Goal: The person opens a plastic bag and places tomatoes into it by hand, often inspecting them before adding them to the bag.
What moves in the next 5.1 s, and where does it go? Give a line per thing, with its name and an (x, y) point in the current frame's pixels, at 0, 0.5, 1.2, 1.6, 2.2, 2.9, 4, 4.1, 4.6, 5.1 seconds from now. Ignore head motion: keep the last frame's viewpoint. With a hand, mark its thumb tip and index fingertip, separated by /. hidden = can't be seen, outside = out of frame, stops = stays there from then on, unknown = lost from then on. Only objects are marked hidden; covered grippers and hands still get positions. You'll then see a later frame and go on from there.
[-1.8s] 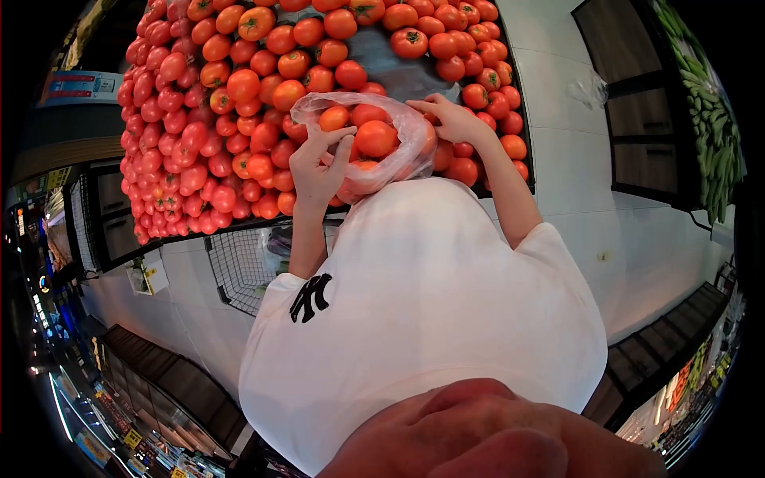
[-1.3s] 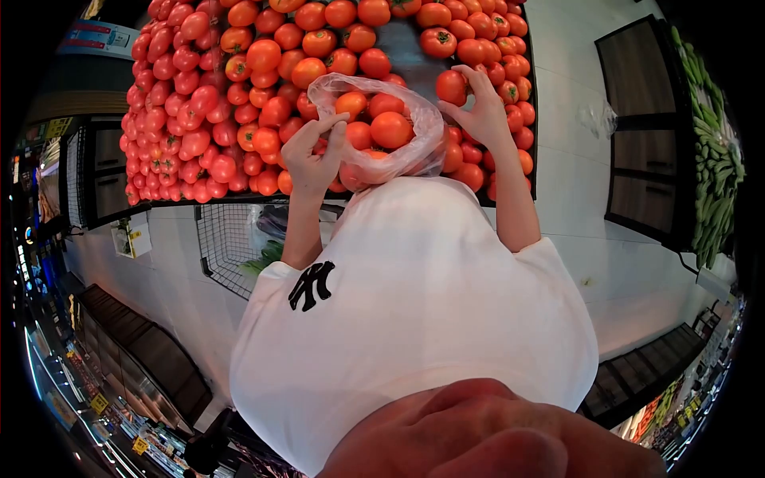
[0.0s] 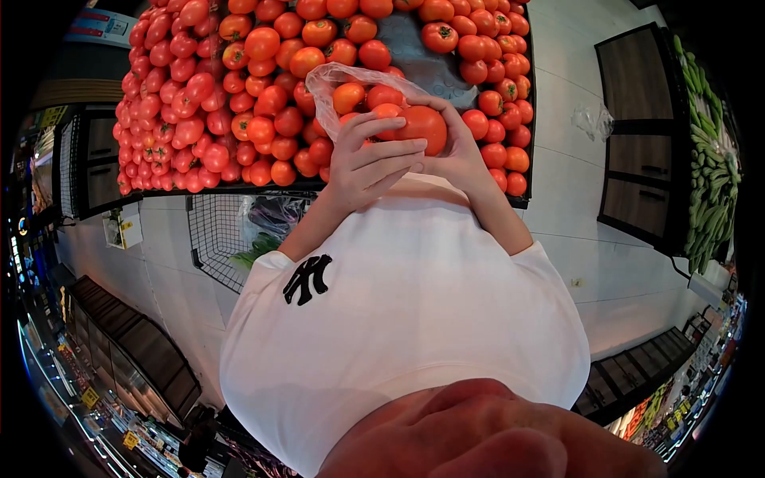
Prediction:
clear plastic bag: (359, 105) (359, 105) (359, 118) (359, 129) (365, 116) (366, 124) (370, 125) (369, 123) (370, 120) (377, 118)
red tomato: (421, 130) (423, 148) (429, 102) (376, 98) (372, 107) (358, 98) (360, 96) (361, 95) (367, 93) (367, 93)
left hand: (411, 170)/(418, 153) (405, 156)/(412, 137) (375, 141)/(378, 131) (366, 152)/(355, 145) (364, 129)/(354, 128) (352, 124)/(347, 123) (359, 125)/(355, 122) (359, 125)/(353, 121) (344, 124)/(342, 126) (371, 134)/(368, 128)
right hand: (406, 167)/(411, 98) (420, 168)/(401, 132) (448, 92)/(431, 77) (371, 116)/(365, 76) (365, 130)/(357, 111) (366, 112)/(366, 81) (356, 111)/(350, 72) (358, 107)/(355, 71) (461, 53)/(486, 37) (454, 62)/(486, 38)

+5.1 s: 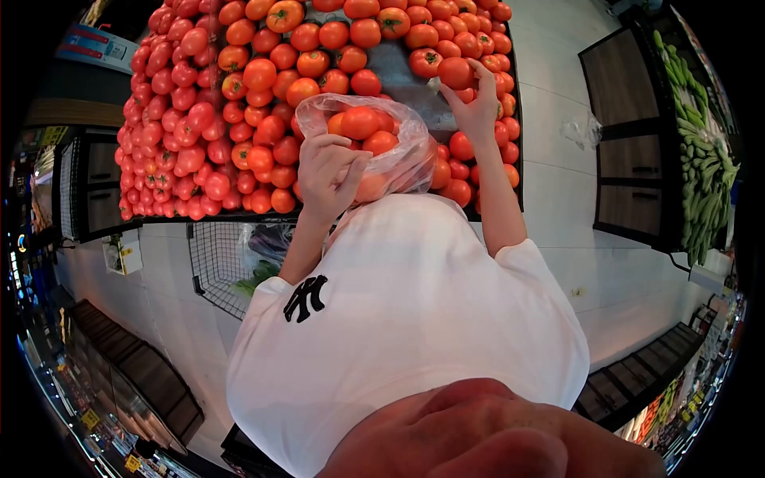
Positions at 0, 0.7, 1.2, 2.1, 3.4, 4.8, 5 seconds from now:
clear plastic bag: (371, 146) (368, 147) (368, 147) (361, 146) (360, 136) (357, 157) (362, 158)
red tomato: (454, 73) (407, 149) (419, 134) (382, 143) hidden hidden hidden
red tomato: (465, 94) (465, 94) (465, 94) (465, 94) (392, 148) (325, 119) (343, 126)
left hand: (365, 160)/(363, 155) (417, 179)/(396, 120) (367, 173)/(362, 165) (370, 157)/(351, 159) (414, 181)/(381, 109) (292, 101)/(298, 108) (286, 98)/(297, 108)
right hand: (440, 87)/(468, 61) (421, 140)/(396, 136) (411, 145)/(411, 116) (374, 161)/(377, 159) (393, 177)/(411, 118) (322, 135)/(325, 103) (329, 134)/(330, 120)

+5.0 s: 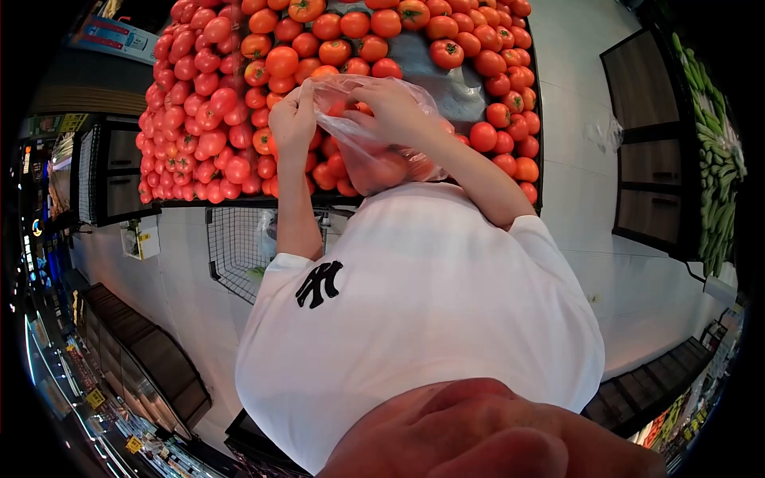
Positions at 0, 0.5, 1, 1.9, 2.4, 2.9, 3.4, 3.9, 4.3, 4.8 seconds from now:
clear plastic bag: (380, 137) (400, 132) (389, 133) (389, 133) (389, 133) (387, 142) (383, 139) stops
red tomato: (389, 92) (389, 92) (389, 92) (389, 92) (389, 92) (389, 92) (366, 84) (343, 88) (340, 95) (341, 101)
red tomato: (482, 136) (481, 136) (481, 136) (439, 135) (426, 125) (384, 100) (377, 108) (377, 108) (389, 110) (388, 110)
left hand: (307, 81)/(318, 92) (327, 103)/(334, 104) (332, 106)/(327, 97) (427, 166)/(419, 111) (394, 117)/(391, 99) (347, 94)/(337, 91) (340, 66)/(341, 75) (333, 61)/(332, 68) (329, 66)/(336, 68) (330, 72)/(332, 79)
right hand: (349, 117)/(350, 103) (453, 136)/(457, 136) (489, 154)/(480, 121) (440, 166)/(451, 109) (424, 145)/(426, 101) (377, 114)/(389, 82) (370, 89)/(389, 76) (357, 99)/(357, 74) (392, 88)/(389, 80) (424, 72)/(435, 89)

